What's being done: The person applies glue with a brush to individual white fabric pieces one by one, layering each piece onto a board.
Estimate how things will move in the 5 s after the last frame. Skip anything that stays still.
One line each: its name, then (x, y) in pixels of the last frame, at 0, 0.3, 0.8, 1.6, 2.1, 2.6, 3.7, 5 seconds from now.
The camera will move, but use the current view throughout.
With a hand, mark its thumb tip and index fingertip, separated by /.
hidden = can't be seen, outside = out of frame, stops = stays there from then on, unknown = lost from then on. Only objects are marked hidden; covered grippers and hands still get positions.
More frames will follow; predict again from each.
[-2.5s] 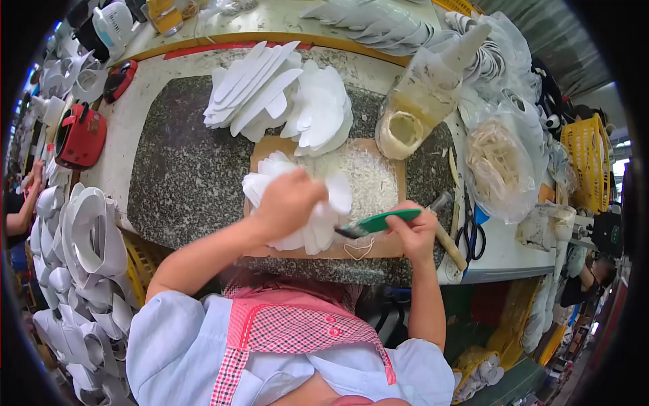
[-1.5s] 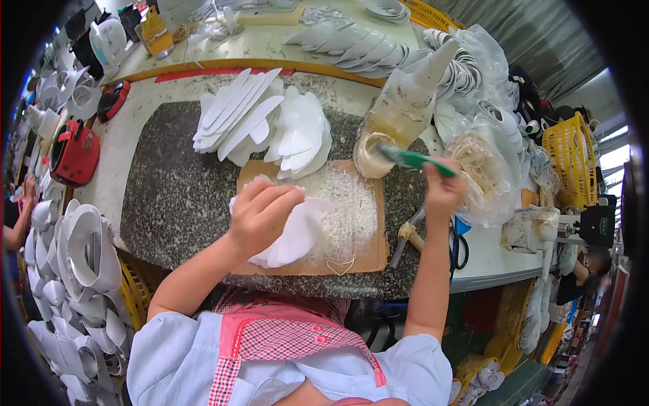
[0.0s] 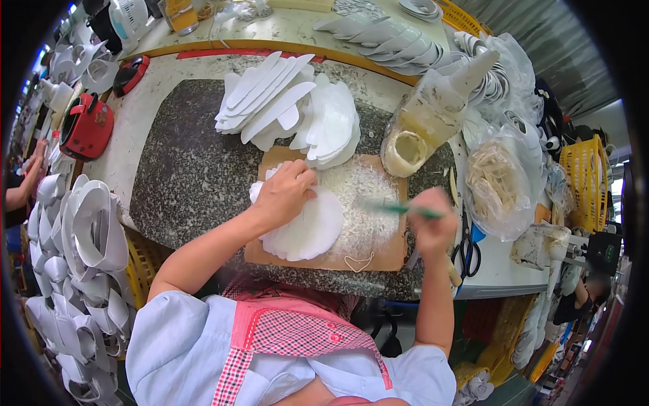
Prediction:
green-handled glue brush: (401, 208) (459, 169) (354, 232) (345, 251) (428, 167) (365, 207) (428, 177) (352, 239)
white fabric piece: hidden (349, 182) (332, 211) hidden hidden hidden hidden hidden
left hand: (312, 193)/(312, 184) (311, 214)/(322, 205) (305, 240)/(313, 233) (310, 202)/(310, 191) (319, 190)/(312, 189) (309, 249)/(313, 241) (302, 247)/(310, 233) (311, 208)/(314, 190)
right hand: (407, 208)/(410, 206) (459, 172)/(459, 175) (361, 229)/(363, 224) (348, 258)/(355, 252) (441, 168)/(442, 168) (374, 202)/(376, 202) (441, 178)/(440, 175) (362, 242)/(361, 236)

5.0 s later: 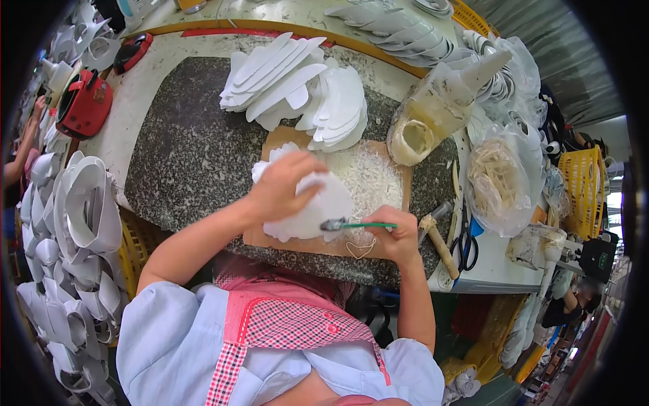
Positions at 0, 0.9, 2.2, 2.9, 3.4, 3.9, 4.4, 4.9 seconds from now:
green-handled glue brush: (357, 224) (418, 209) (432, 154) (370, 223) (330, 246) (452, 168) (442, 184) (441, 193)
white fabric piece: hidden hidden hidden (336, 195) (325, 205) hidden hidden hidden
left hand: (317, 190)/(321, 172) (314, 213)/(320, 208) (321, 172)/(323, 165) (311, 213)/(316, 206) (320, 182)/(329, 170) (326, 208)/(331, 178) (296, 236)/(309, 220) (306, 233)/(316, 215)
right hand: (367, 227)/(366, 222) (425, 214)/(428, 209) (440, 158)/(442, 155) (381, 217)/(380, 213) (335, 252)/(338, 245) (461, 173)/(462, 171) (451, 188)/(452, 185) (451, 199)/(451, 195)

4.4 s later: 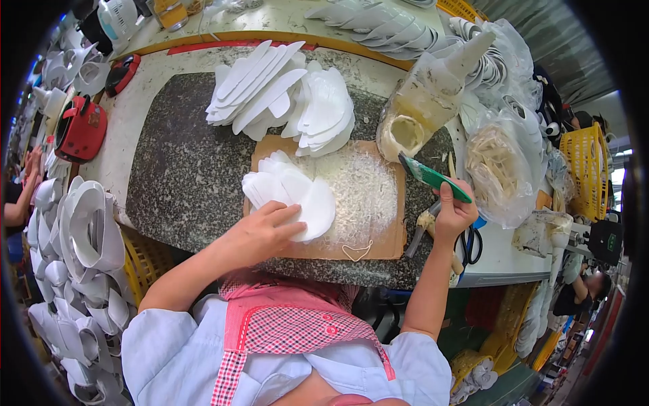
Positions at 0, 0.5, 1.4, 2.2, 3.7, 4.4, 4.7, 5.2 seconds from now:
green-handled glue brush: (434, 179) (433, 188) (407, 191) (374, 217) (355, 207) (353, 210) (352, 213) (352, 222)
left hand: (289, 244)/(301, 226) (299, 240)/(306, 221) (301, 175)/(301, 169) (306, 191)/(307, 188) (328, 148)/(324, 148) (307, 132)/(314, 114) (318, 156)/(330, 133) (319, 144)/(327, 136)
right hand: (444, 182)/(445, 179) (444, 193)/(444, 189) (421, 195)/(422, 192) (382, 212)/(381, 211) (361, 212)/(364, 209) (361, 213)/(363, 210) (358, 218)/(361, 216) (356, 228)/(361, 227)

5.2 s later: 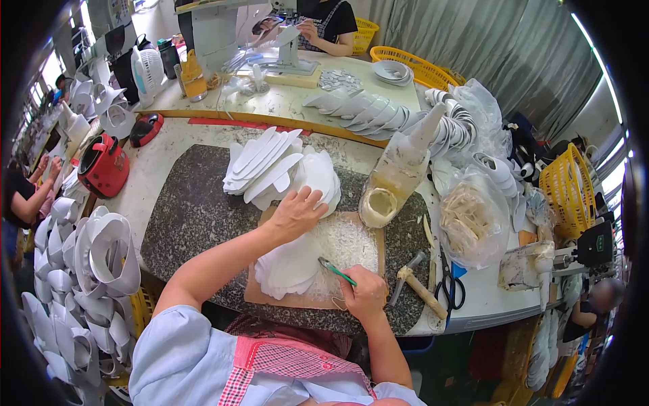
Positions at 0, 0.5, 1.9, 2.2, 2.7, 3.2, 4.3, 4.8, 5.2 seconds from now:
green-handled glue brush: (337, 271) (335, 276) (344, 247) (329, 257) (376, 253) (333, 279) (387, 216) (390, 238) (341, 242)
white fabric piece: (318, 175) (317, 169) (299, 252) hidden hidden hidden hidden hidden hidden
left hand: (311, 214)/(318, 207) (304, 208)/(307, 203) (298, 293)/(297, 284) (284, 247)/(289, 238) (290, 223)/(288, 218) (296, 280)/(296, 275) (297, 215)/(310, 206) (295, 240)/(296, 232) (291, 286)/(296, 278)
right hand: (340, 276)/(344, 275) (338, 283)/(342, 280) (350, 245)/(351, 242) (338, 259)/(335, 254) (383, 254)/(383, 251) (344, 275)/(342, 270) (400, 215)/(401, 212) (400, 236)/(403, 235) (345, 239)/(348, 238)

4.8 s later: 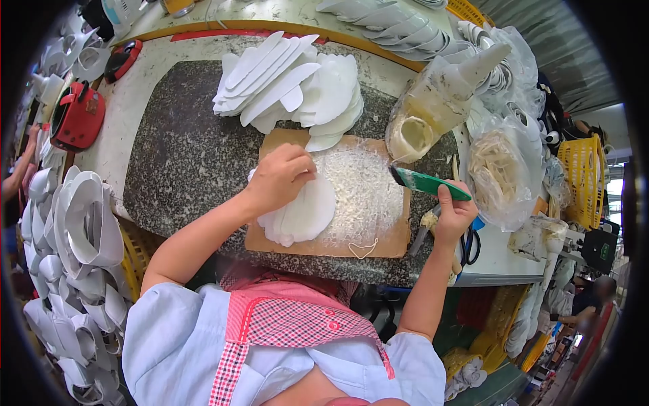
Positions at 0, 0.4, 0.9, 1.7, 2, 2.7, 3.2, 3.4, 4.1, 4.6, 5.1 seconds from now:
green-handled glue brush: (428, 184) (367, 181) (363, 189) (451, 168) (367, 166) (338, 182) (341, 175) (313, 214) (447, 142) (350, 189) (361, 212)
white fabric piece: hidden hidden hidden (336, 154) (327, 189) hidden hidden hidden hidden hidden hidden
white fabric piece: hidden hidden hidden hidden hidden hidden hidden hidden (332, 154) (321, 188) hidden
left hand: (308, 176)/(310, 165) (302, 233)/(309, 224) (331, 94)/(340, 90) (295, 183)/(295, 175) (300, 231)/(305, 221) (315, 126)/(327, 114) (302, 160)/(312, 153) (306, 161)/(311, 150) (290, 146)/(293, 137) (294, 234)/(300, 226) (312, 110)/(315, 111)
right hand: (441, 185)/(442, 183) (374, 179)/(377, 177) (371, 190)/(374, 187) (461, 165)/(463, 165) (373, 167)/(379, 162) (347, 184)/(348, 178) (347, 185)/(348, 177) (321, 227)/(319, 220) (456, 145)/(459, 142) (360, 186)/(362, 182) (369, 211)/(372, 208)

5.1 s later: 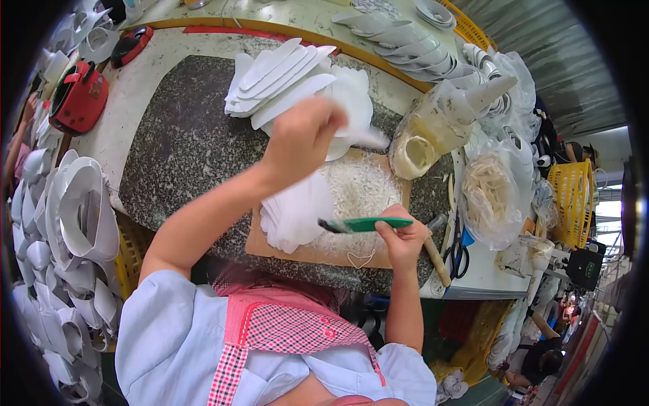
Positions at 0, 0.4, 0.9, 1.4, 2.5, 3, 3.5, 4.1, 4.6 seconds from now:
green-handled glue brush: (365, 224) (338, 236) (452, 175) (438, 160) (366, 216) (375, 203) (367, 223) (377, 234) (416, 227)
white fabric piece: (360, 135) (315, 205) hidden hidden hidden hidden hidden hidden hidden
white fabric piece: hidden hidden hidden hidden (389, 100) (339, 193) (342, 198) hidden hidden
left hand: (332, 123)/(336, 124) (304, 176)/(315, 163) (305, 195)/(307, 180) (314, 184)/(313, 175) (354, 114)/(365, 114) (301, 185)/(317, 174) (314, 182)/(323, 174) (339, 180)/(338, 173) (311, 234)/(324, 227)
right hand: (373, 224)/(377, 220) (346, 240)/(348, 235) (461, 178)/(465, 175) (445, 160)/(448, 162) (377, 213)/(380, 214) (381, 198)/(383, 198) (373, 229)/(377, 222) (372, 243)/(382, 238) (422, 229)/(423, 226)

